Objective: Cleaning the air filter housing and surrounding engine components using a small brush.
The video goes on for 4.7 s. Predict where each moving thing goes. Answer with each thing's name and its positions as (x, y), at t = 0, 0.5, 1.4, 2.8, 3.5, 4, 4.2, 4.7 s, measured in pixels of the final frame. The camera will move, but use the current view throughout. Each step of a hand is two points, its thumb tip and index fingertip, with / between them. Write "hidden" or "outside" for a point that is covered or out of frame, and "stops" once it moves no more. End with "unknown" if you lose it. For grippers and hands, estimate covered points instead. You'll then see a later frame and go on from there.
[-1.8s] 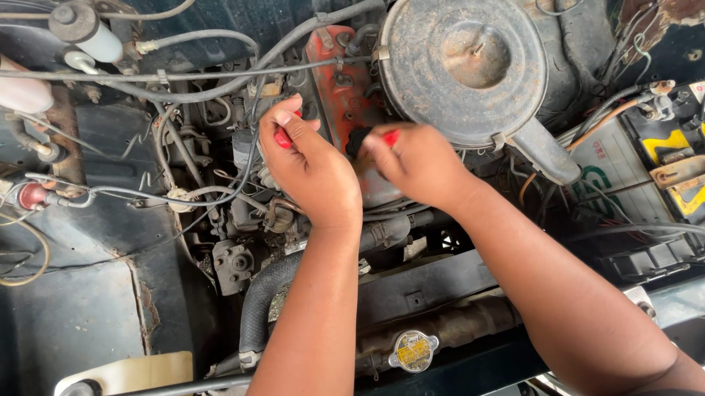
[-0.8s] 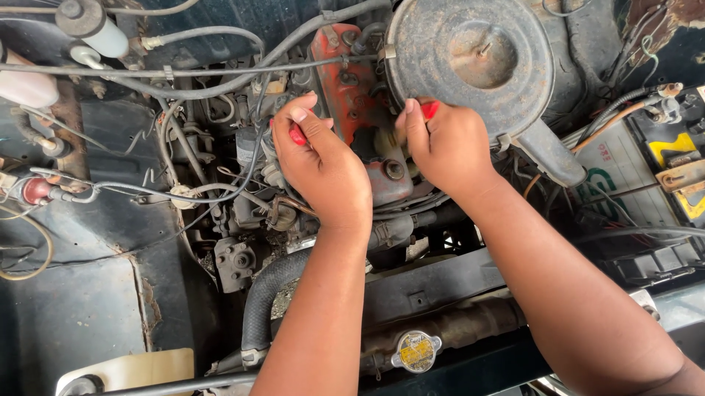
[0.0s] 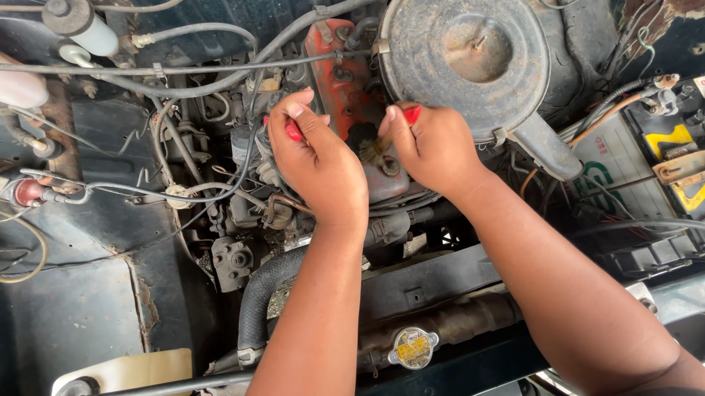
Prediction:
small paintbrush with red-tipped wooden handle: (390, 134) (406, 131) (408, 131) (399, 137) (394, 142) (399, 130) (397, 146) (397, 131)
small red-handled tool: (294, 130) (296, 130) (293, 126) (308, 127) (322, 129) (327, 129) (324, 130) (316, 128)
left hand: (292, 108)/(313, 99) (292, 108)/(315, 98) (288, 105)/(311, 93) (300, 105)/(321, 94) (321, 111)/(336, 98) (327, 110)/(344, 99) (323, 110)/(339, 99) (314, 110)/(333, 97)
right hand: (393, 110)/(390, 138) (406, 110)/(423, 135) (408, 105)/(428, 144) (402, 111)/(403, 159) (384, 126)/(417, 158) (395, 117)/(422, 146) (386, 124)/(420, 155) (387, 121)/(413, 145)

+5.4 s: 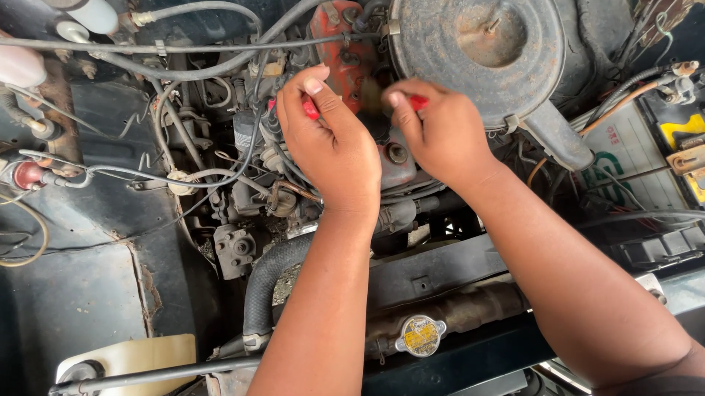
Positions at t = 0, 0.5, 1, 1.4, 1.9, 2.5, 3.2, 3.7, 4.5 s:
small paintbrush with red-tipped wooden handle: (394, 102) (408, 96) (404, 93) (408, 110) (462, 52) (516, 35) (551, 18) (565, 23) (471, 48)
small red-handled tool: (311, 108) (307, 108) (324, 104) (347, 103) (365, 102) (370, 104) (369, 104) (369, 104) (357, 104)
left hand: (309, 87)/(326, 74) (304, 86)/(326, 72) (316, 80)/(343, 69) (347, 78)/(362, 79) (370, 88)/(380, 91) (375, 88)/(385, 90) (376, 85)/(386, 91) (375, 85)/(384, 90) (360, 85)/(375, 88)
right hand: (395, 98)/(388, 95) (415, 81)/(402, 97) (416, 77)/(404, 87) (423, 72)/(409, 107) (504, 33)/(477, 45) (551, 18)/(516, 34) (571, 13)/(551, 13) (599, 8)/(566, 22) (520, 30)/(476, 41)

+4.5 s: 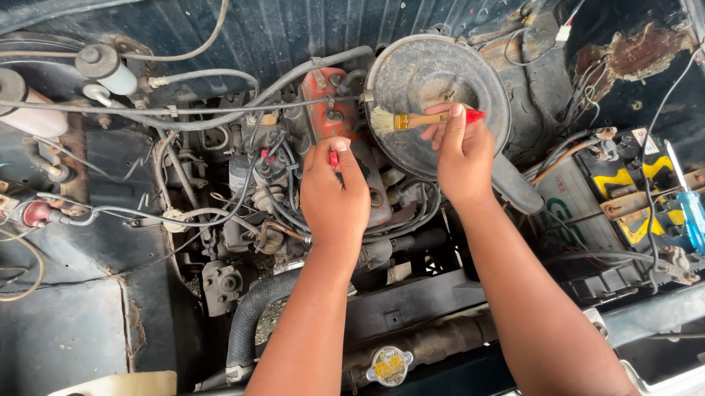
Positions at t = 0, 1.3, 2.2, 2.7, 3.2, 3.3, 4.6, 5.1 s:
small paintbrush with red-tipped wooden handle: (426, 119) (408, 112) (370, 167) (369, 162) (349, 129) (351, 117) (342, 106) (342, 93)
small red-handled tool: (334, 161) (340, 161) (300, 163) (299, 164) (292, 168) (292, 166) (292, 166) (270, 167)
left hand: (335, 147)/(348, 148) (344, 147)/(353, 150) (299, 150)/(314, 146) (296, 150)/(311, 146) (286, 153)/(303, 148) (287, 152)/(303, 149) (286, 148)/(300, 144) (271, 155)/(285, 141)
right hand: (461, 108)/(430, 113) (425, 124)/(403, 109) (379, 147)/(372, 170) (377, 149)/(371, 160) (350, 144)/(351, 130) (357, 142)/(353, 128) (338, 113)/(354, 123) (346, 85)/(353, 102)

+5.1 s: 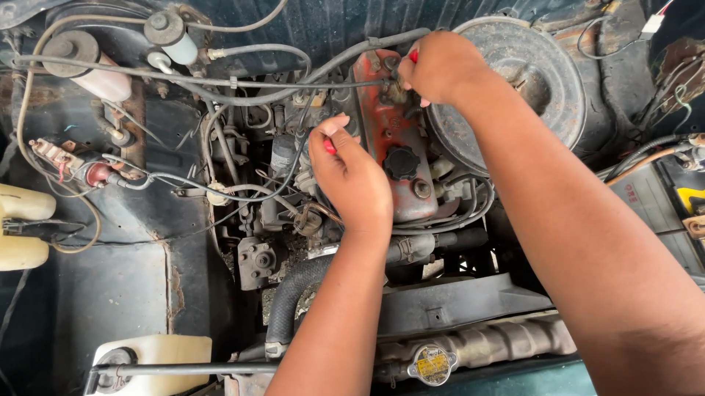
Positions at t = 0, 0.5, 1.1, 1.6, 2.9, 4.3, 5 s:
small paintbrush with red-tipped wooden handle: (403, 75) (402, 93) (392, 84) (378, 77) (381, 50) (394, 49) (435, 165)
small red-handled tool: (329, 146) (344, 150) (337, 153) (298, 162) (361, 143) (347, 141) (353, 138)
left hand: (332, 134)/(346, 120) (349, 139)/(370, 134) (341, 144)/(361, 137) (288, 146)/(316, 130) (364, 127)/(383, 130) (351, 131)/(361, 127) (352, 118)/(370, 117)
right hand: (410, 66)/(414, 86) (403, 73)/(403, 114) (388, 67)/(392, 101) (390, 50)/(379, 82) (374, 41)/(382, 50) (389, 27)/(403, 42) (437, 144)/(443, 156)

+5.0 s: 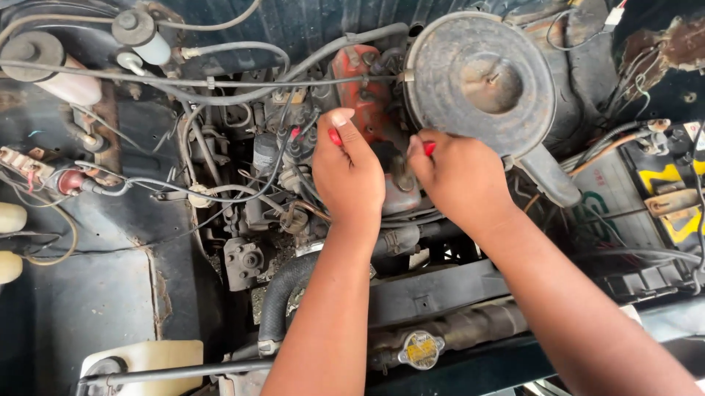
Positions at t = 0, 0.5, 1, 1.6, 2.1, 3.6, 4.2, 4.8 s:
small paintbrush with red-tipped wooden handle: (416, 160) (440, 160) (431, 159) (427, 169) (439, 161) (437, 153) (441, 155) (428, 157)
small red-handled tool: (335, 136) (386, 142) (391, 149) (362, 144) (385, 145) (390, 149) (397, 151) (403, 154)
left hand: (333, 117)/(351, 115) (399, 127)/(404, 128) (401, 133)/(407, 131) (369, 130)/(383, 129) (398, 131)/(396, 137) (404, 136)/(401, 138) (410, 138)/(407, 145) (416, 139)/(407, 159)
right hand: (417, 139)/(423, 151) (437, 146)/(440, 165) (424, 146)/(426, 160) (434, 141)/(427, 171) (440, 142)/(444, 166) (439, 140)/(435, 153) (434, 142)/(434, 166) (420, 148)/(423, 162)

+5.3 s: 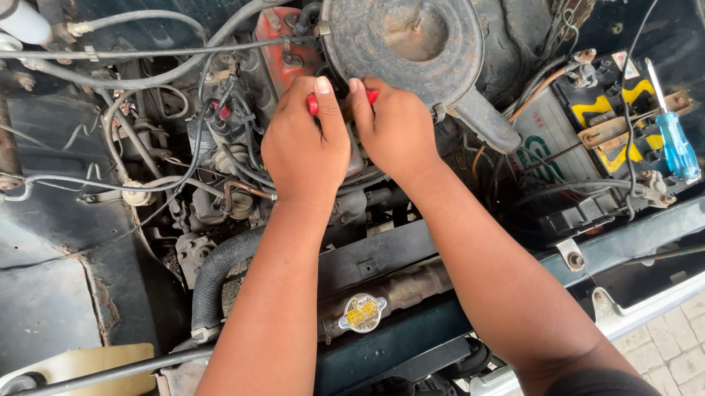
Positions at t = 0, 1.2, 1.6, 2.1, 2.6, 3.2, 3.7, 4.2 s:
small paintbrush with red-tipped wooden handle: (365, 101) (382, 73) (354, 109) (354, 106) (482, 42) (456, 32) (458, 28) (452, 43)
small red-handled tool: (313, 105) (319, 110) (316, 107) (290, 104) (315, 110) (319, 109) stops
left hand: (320, 84)/(324, 103) (325, 91)/(331, 102) (323, 86)/(327, 108) (288, 81)/(310, 96) (320, 91)/(326, 119) (325, 92)/(330, 117) stops
right hand: (355, 86)/(360, 104) (395, 59)/(377, 71) (339, 107)/(342, 114) (350, 98)/(355, 112) (528, 25)/(492, 30) (470, 30)/(455, 31) (462, 32)/(453, 23) (469, 31)/(447, 42)

